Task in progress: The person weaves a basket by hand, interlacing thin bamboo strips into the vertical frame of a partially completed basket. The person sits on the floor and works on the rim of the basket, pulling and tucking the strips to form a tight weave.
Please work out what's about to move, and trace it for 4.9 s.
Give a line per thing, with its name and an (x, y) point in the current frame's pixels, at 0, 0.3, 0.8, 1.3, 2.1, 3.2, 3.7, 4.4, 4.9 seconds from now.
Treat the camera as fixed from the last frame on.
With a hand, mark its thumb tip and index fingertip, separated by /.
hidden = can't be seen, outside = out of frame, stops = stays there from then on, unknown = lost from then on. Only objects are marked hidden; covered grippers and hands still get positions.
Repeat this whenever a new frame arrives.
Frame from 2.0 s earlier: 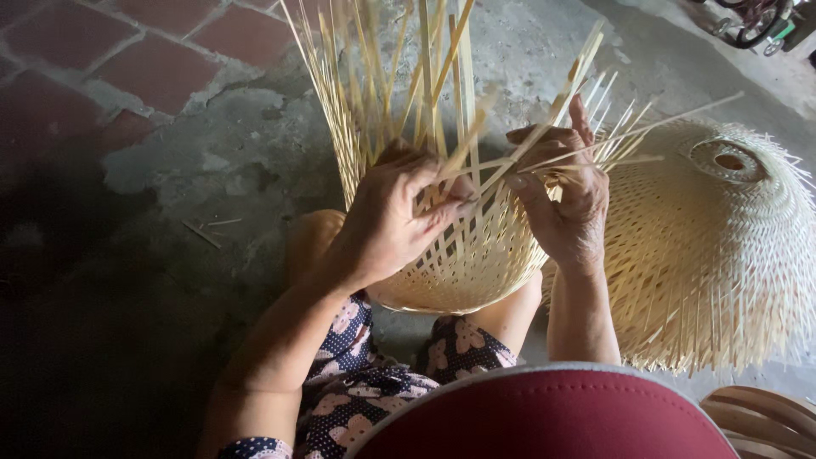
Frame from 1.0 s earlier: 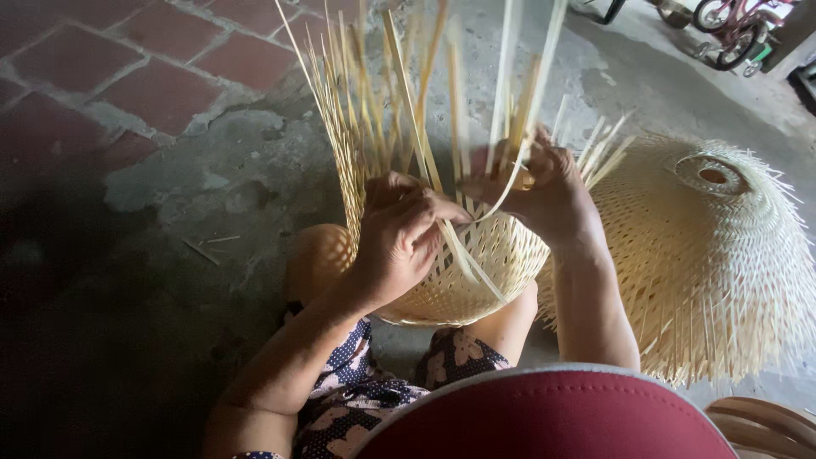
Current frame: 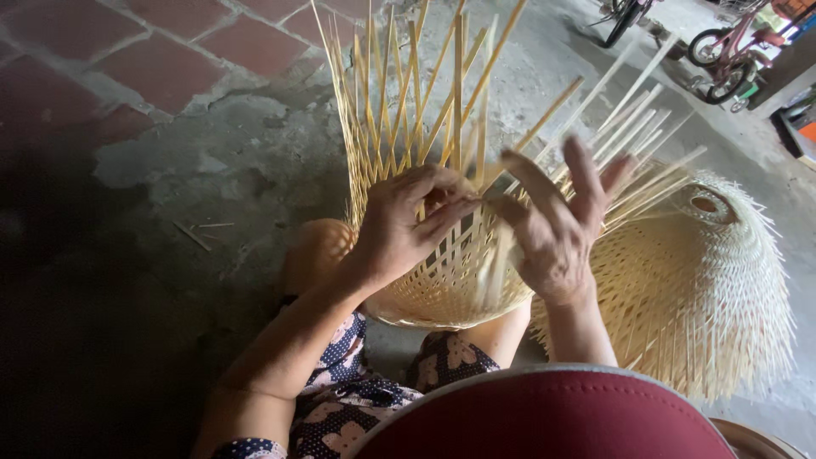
left hand: (467, 207)/(459, 196) (466, 209)/(462, 199) (456, 197)/(451, 186) (448, 203)/(446, 199) (426, 163)/(414, 131) (452, 213)/(453, 162) (470, 219)/(453, 203) (464, 219)/(452, 211) (457, 209)/(449, 201)
right hand: (495, 188)/(489, 180) (479, 178)/(483, 151) (488, 162)/(481, 159) (483, 164)/(487, 156) (479, 166)/(473, 172) (514, 186)/(518, 182) (509, 182)/(515, 185) (490, 189)/(499, 163) (470, 187)/(472, 169)

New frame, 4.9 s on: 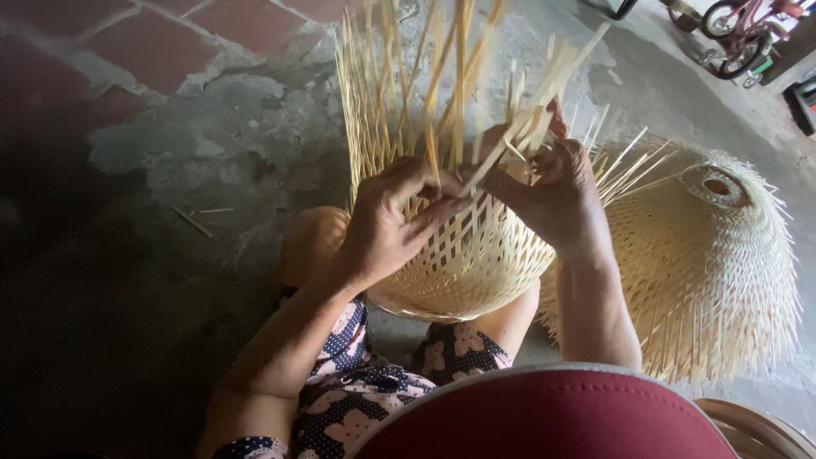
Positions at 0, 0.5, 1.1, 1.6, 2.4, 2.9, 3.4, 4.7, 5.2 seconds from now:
left hand: (462, 199)/(454, 191) (455, 187)/(444, 184) (418, 137)/(399, 106) (446, 207)/(433, 189) (474, 200)/(458, 172) (482, 218)/(469, 184) (484, 210)/(469, 189) (469, 186)/(458, 181) (459, 173)/(462, 156)
right hand: (475, 176)/(478, 156) (476, 164)/(486, 145) (507, 142)/(488, 137) (533, 181)/(540, 157) (526, 177)/(531, 173) (513, 183)/(522, 184) (512, 191)/(527, 174) (500, 164)/(504, 147) (487, 152)/(482, 140)

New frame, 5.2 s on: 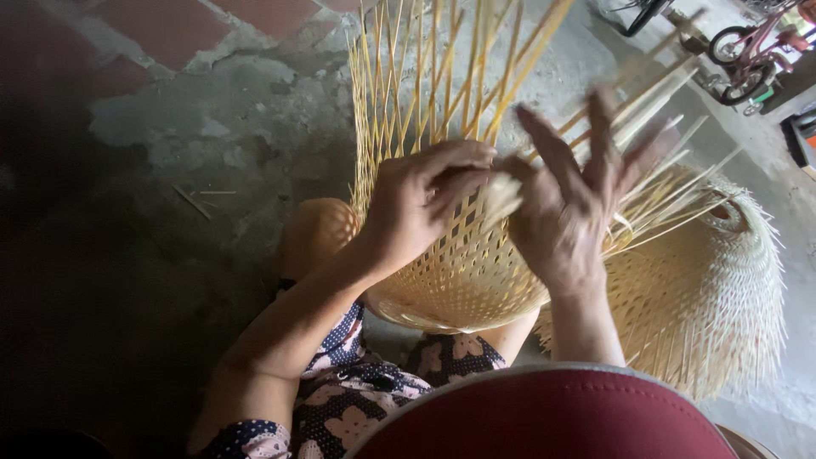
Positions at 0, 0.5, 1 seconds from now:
partially woven bamboo basket: (467, 245) (460, 232) (467, 228)
left hand: (478, 172)/(483, 155) (489, 201)/(482, 176) (502, 235)/(490, 183)
right hand: (508, 153)/(505, 140) (565, 183)/(570, 184) (513, 182)/(520, 159)

